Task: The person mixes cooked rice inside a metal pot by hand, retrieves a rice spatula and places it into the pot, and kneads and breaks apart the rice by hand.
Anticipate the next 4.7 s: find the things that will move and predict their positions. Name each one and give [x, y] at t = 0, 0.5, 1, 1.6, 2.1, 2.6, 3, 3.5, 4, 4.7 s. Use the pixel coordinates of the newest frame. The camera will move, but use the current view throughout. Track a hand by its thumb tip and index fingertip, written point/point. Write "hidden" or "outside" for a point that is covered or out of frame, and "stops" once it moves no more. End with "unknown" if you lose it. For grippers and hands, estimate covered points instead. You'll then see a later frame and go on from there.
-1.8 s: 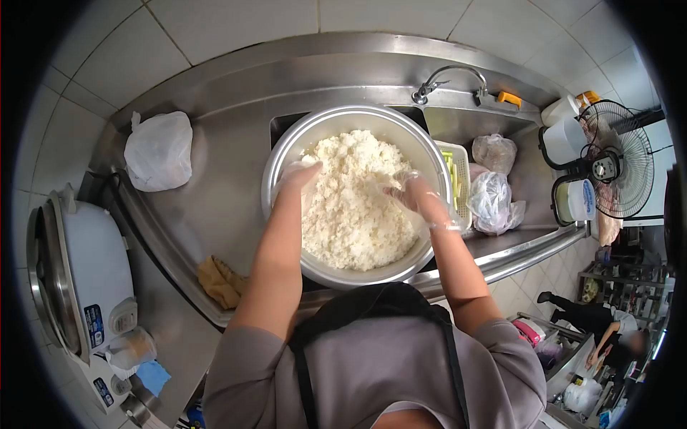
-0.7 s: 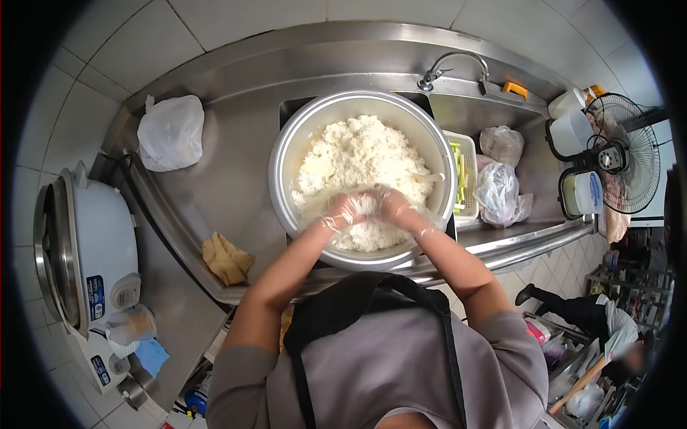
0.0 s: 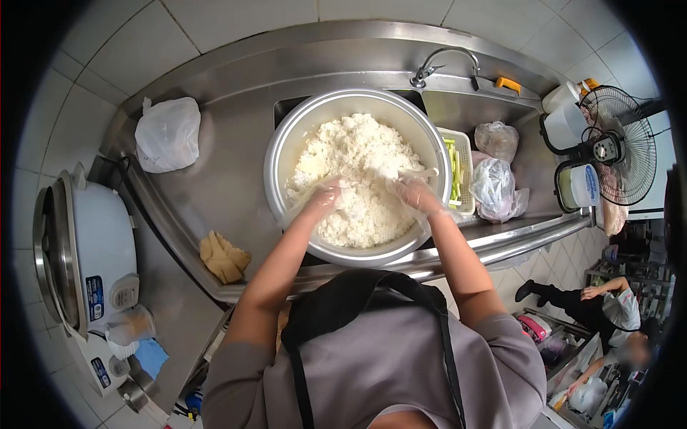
left hand: [344, 181]/[346, 180] [368, 194]/[365, 185] [379, 161]/[368, 163] [322, 142]/[315, 150] [339, 140]/[347, 142] [342, 140]/[345, 142] [333, 150]/[340, 159] [346, 155]/[349, 150] [349, 203]/[334, 167] [350, 150]/[337, 136]
right hand: [386, 189]/[391, 174] [357, 215]/[367, 162] [382, 167]/[389, 153] [371, 166]/[396, 142] [348, 164]/[362, 136] [366, 154]/[366, 127] [351, 191]/[341, 158] [363, 165]/[351, 152] [356, 203]/[361, 172] [358, 140]/[371, 129]

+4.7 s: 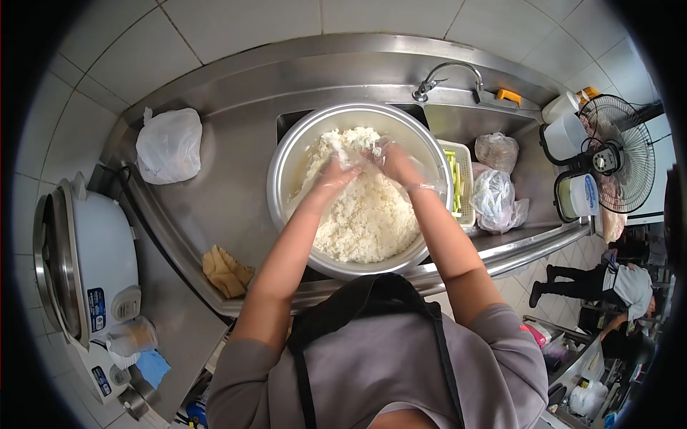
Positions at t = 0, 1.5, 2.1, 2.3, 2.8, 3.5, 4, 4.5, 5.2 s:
white rice spatula: [427, 188] [427, 188] hidden hidden hidden [414, 191] [384, 196] [370, 196] [406, 169]
left hand: [353, 166]/[340, 151] [326, 166]/[321, 165] [326, 124]/[339, 123] [346, 126]/[344, 128] [352, 143]/[354, 145] [339, 193]/[319, 176] [343, 179]/[336, 184] [337, 164]/[332, 168] [379, 188]/[374, 148]
right hand: [362, 157]/[375, 145] [354, 193]/[362, 194] [351, 134]/[366, 134] [347, 146]/[359, 143] [361, 150]/[380, 131] [422, 200]/[425, 198] [390, 204]/[394, 205] [374, 197]/[372, 195] [411, 167]/[412, 166]

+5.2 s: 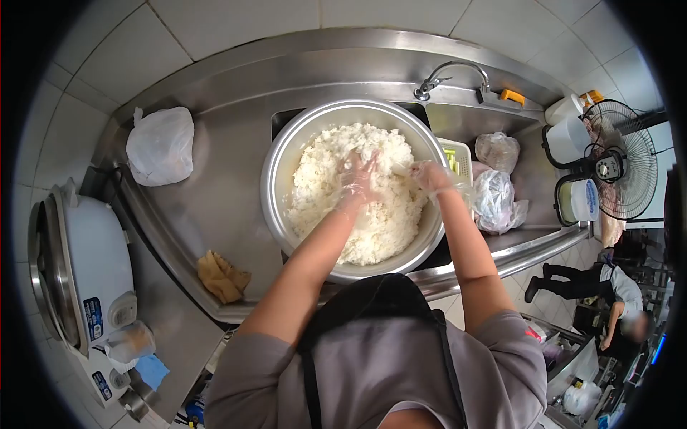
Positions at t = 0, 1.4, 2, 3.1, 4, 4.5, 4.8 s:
white rice spatula: [406, 172] [349, 238] [352, 218] [418, 183] stops
left hand: [378, 191]/[373, 149] [336, 199]/[321, 200] [318, 159]/[321, 173] [315, 157]/[311, 132] [364, 206]/[336, 175] [366, 214]/[360, 185] [375, 214]/[357, 175]
right hand: [411, 170]/[412, 168] [357, 243]/[355, 241] [368, 229]/[371, 218] [356, 187]/[360, 192] [354, 187]/[370, 178] [359, 194]/[359, 179] [368, 177]/[374, 163]

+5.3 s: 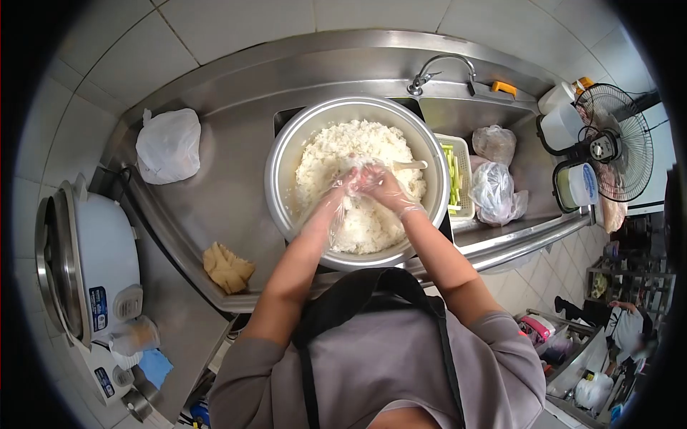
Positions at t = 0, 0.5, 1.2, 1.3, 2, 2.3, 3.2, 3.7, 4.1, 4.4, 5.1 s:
left hand: [357, 173]/[348, 163] [361, 159]/[350, 161] [353, 184]/[349, 179] [352, 184]/[351, 183] [325, 166]/[305, 168] [325, 154]/[329, 163] [350, 191]/[333, 174] [354, 189]/[357, 191] [352, 163]/[351, 161] [358, 146]/[353, 137] [348, 174]/[341, 175]
right hand: [357, 185]/[363, 170] [368, 168]/[375, 155] [342, 202]/[345, 179] [345, 196]/[346, 175] [356, 159]/[367, 135] [333, 178]/[332, 162] [362, 190]/[373, 177] [354, 220]/[361, 190] [357, 182]/[362, 161] [355, 161]/[362, 147] [339, 221]/[354, 198]

